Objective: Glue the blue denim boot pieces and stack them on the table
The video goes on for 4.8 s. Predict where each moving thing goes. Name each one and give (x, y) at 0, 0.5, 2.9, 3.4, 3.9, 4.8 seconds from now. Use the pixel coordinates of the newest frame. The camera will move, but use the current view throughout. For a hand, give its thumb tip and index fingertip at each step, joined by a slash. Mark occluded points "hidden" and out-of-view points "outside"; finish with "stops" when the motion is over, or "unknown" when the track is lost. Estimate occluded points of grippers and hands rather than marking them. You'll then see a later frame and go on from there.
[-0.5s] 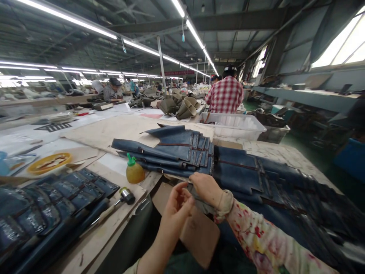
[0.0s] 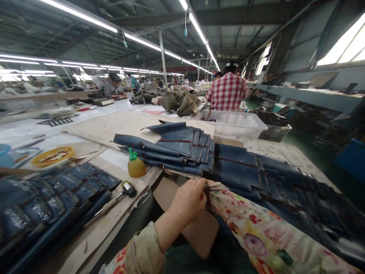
stack of glued blue denim pieces: (174, 148) (174, 148) (174, 148) (172, 144) (176, 157) (188, 126)
left hand: (202, 194)/(209, 187) (198, 184)/(200, 184) unknown

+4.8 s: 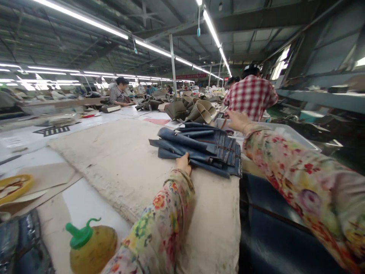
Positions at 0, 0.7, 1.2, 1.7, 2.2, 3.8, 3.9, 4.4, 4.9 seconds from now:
yellow glue bottle with green nozzle: (93, 248) (93, 248) (106, 244) (126, 262) (99, 267) stops
blue denim boot piece with brown stripe: (268, 225) (268, 225) (268, 225) (268, 225) (268, 225) (293, 180) (236, 188) (191, 221) (195, 244)
left hand: (189, 152)/(185, 150) outside/(124, 240) (120, 246)/(118, 220) outside/(132, 242) outside unknown
right hand: (228, 124)/(227, 114) outside/(345, 255) unknown

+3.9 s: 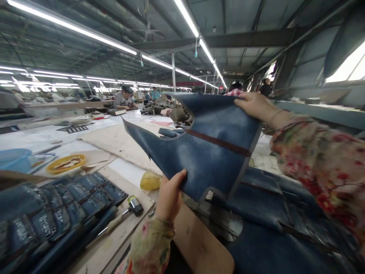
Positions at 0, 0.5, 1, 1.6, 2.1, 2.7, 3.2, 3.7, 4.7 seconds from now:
yellow glue bottle with green nozzle: (151, 181) (151, 181) (151, 181) (155, 182) (143, 183) stops
blue denim boot piece with brown stripe: (211, 145) (191, 171) (194, 173) stops
blue denim boot piece with brown stripe: (271, 217) (271, 217) (271, 217) (271, 217) (271, 217) (260, 199) (243, 162) (228, 128) (190, 171)
left hand: (186, 169)/(180, 159) (186, 180)/(181, 177) (185, 202)/(180, 193) (149, 188)/(152, 173) (135, 181)/(147, 171) (136, 184)/(144, 169) (197, 209)/(200, 198) (166, 172)/(175, 163) (162, 175)/(151, 163)
right hand: (235, 101)/(235, 103) (204, 148)/(206, 148) (240, 176)/(236, 175) (259, 230)/(253, 215) (262, 231)/(252, 217) (264, 214)/(255, 209) unknown

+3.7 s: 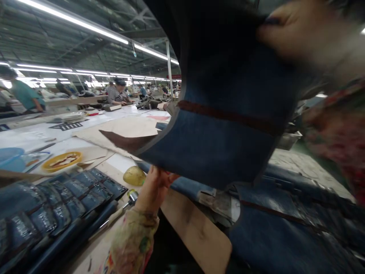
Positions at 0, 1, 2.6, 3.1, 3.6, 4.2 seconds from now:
blue denim boot piece with brown stripe: (225, 118) (188, 163) (203, 180) stops
blue denim boot piece with brown stripe: (274, 221) (274, 221) (337, 146) (248, 146) (180, 146) (180, 156)
left hand: (163, 165)/(172, 156) (160, 169)/(149, 157) (221, 225)/(224, 215) (217, 180)/(209, 162) (157, 162)/(157, 160) (148, 162)/(140, 153)
right hand: (240, 56)/(243, 62) (211, 148)/(208, 139) outside unknown

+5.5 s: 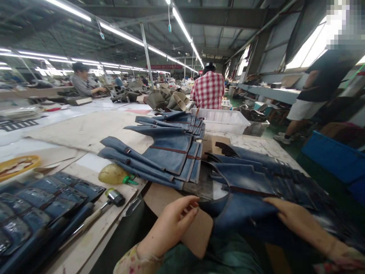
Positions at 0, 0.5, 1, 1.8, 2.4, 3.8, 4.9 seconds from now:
blue denim boot piece with brown stripe: (254, 199) (230, 152) (203, 95) (161, 120) (157, 138) (163, 148) (162, 149)
left hand: (197, 210)/(201, 201) (209, 211)/(209, 197) (122, 126)/(138, 124) (151, 143)/(153, 149) (132, 146)/(130, 145) (180, 170)/(181, 170) (206, 202)/(206, 208)

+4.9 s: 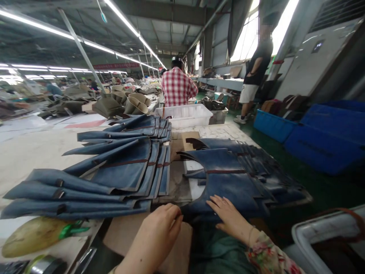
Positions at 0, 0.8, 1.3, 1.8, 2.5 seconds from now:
blue denim boot piece with brown stripe: (227, 179) (232, 147) (200, 135) (104, 101) (100, 166)
left hand: (179, 216)/(180, 223) (177, 247)/(178, 252) (173, 221)/(170, 193) unknown
right hand: (221, 225)/(207, 203) (248, 130)/(245, 127) unknown

